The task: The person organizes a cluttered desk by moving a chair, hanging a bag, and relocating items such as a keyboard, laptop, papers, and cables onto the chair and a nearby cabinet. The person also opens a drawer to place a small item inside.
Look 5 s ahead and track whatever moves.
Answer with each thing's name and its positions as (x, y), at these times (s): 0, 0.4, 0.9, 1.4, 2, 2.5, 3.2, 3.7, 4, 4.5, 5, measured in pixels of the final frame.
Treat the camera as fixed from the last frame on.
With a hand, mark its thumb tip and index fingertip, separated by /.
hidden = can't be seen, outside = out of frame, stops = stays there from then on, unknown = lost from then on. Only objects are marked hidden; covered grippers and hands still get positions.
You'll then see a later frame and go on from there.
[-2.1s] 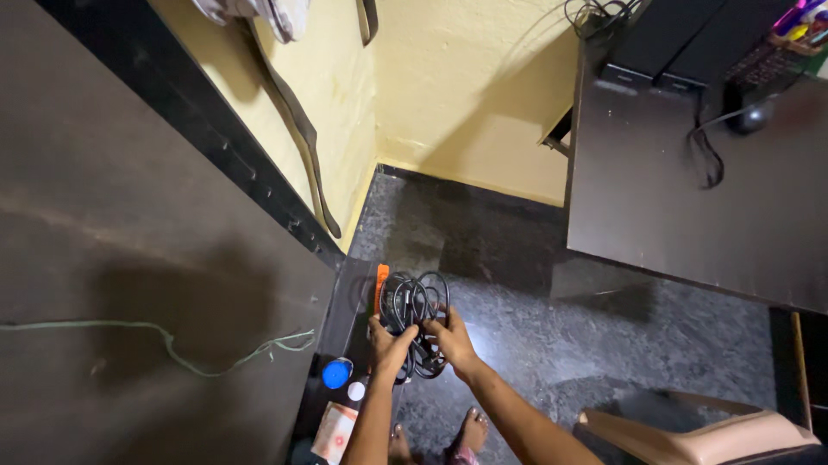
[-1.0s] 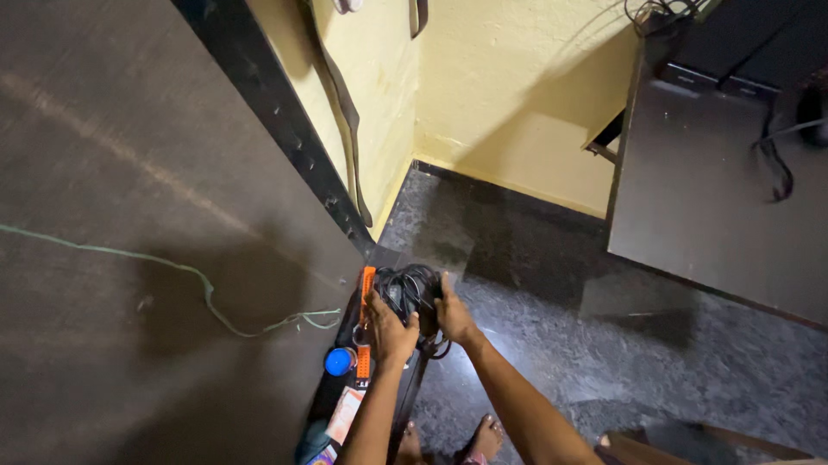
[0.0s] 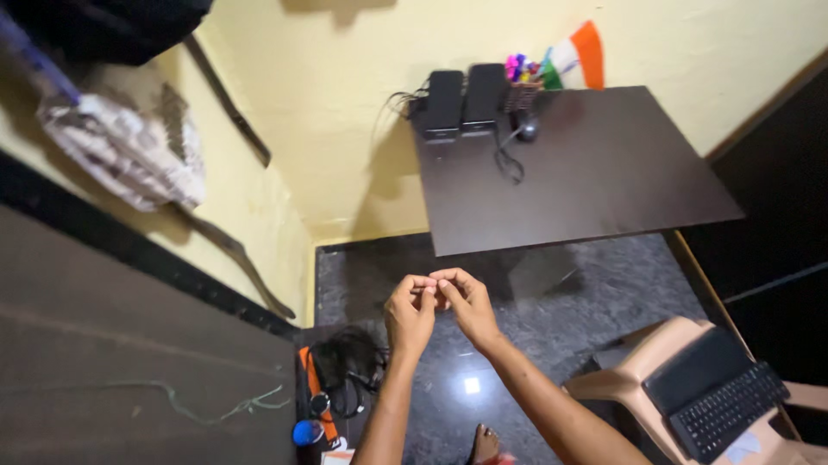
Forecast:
black computer mouse: (525, 127) (525, 127) (525, 127) (525, 127) (523, 121) (539, 133) (598, 194) (674, 296) (729, 374) (766, 435) (768, 448)
left hand: (430, 286)/(430, 286) (486, 251)/(487, 251) (525, 182)/(527, 174) (509, 150)/(506, 151) (506, 154)/(503, 156) (506, 154)/(502, 155) (526, 181)/(523, 181) (660, 286)/(655, 288) (728, 350)/(722, 350) (784, 409)/(788, 412) (772, 416)/(775, 417)
right hand: (442, 282)/(434, 281) (494, 252)/(485, 250) (538, 189)/(535, 180) (546, 150)/(561, 135) (509, 119)/(544, 97) (530, 131)/(560, 115) (594, 193)/(602, 179) (676, 292)/(693, 291) (731, 372)/(754, 378) (771, 428)/(776, 447) (760, 438)/(783, 458)

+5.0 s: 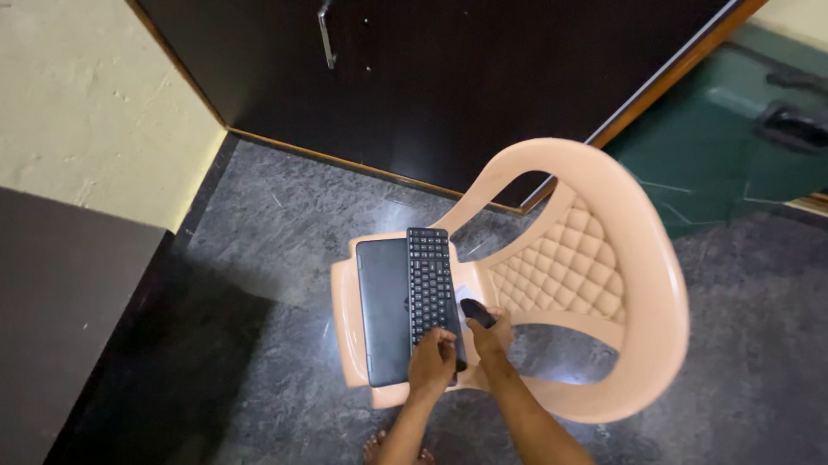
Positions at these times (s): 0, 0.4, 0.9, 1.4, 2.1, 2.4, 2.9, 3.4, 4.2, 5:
black computer mouse: (476, 313) (479, 294) (483, 301) (478, 315) (469, 338) stops
left hand: (448, 342)/(450, 337) (447, 325)/(450, 318) (445, 317)/(447, 311) (419, 312)/(422, 304) outside outside outside outside outside outside
right hand: (467, 318)/(487, 310) (471, 307)/(486, 298) (482, 314)/(491, 306) (442, 292)/(442, 286) outside outside outside outside outside outside

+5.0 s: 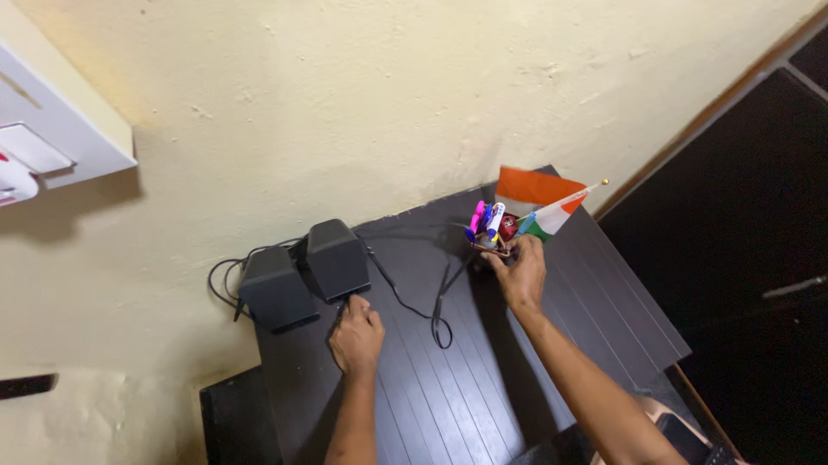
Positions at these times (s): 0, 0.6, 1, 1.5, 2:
woven pen holder with pens and flag: (494, 238) (501, 258) (504, 257) (485, 276) (485, 348)
left hand: (367, 310)/(361, 305) (480, 305)/(459, 269) (484, 266)/(489, 269) (411, 297)/(389, 278) (471, 376)/(464, 315)
right hand: (485, 256)/(510, 251) (492, 280)/(519, 275) (495, 280)/(521, 273) (491, 302)/(513, 291) (495, 383)/(515, 370)

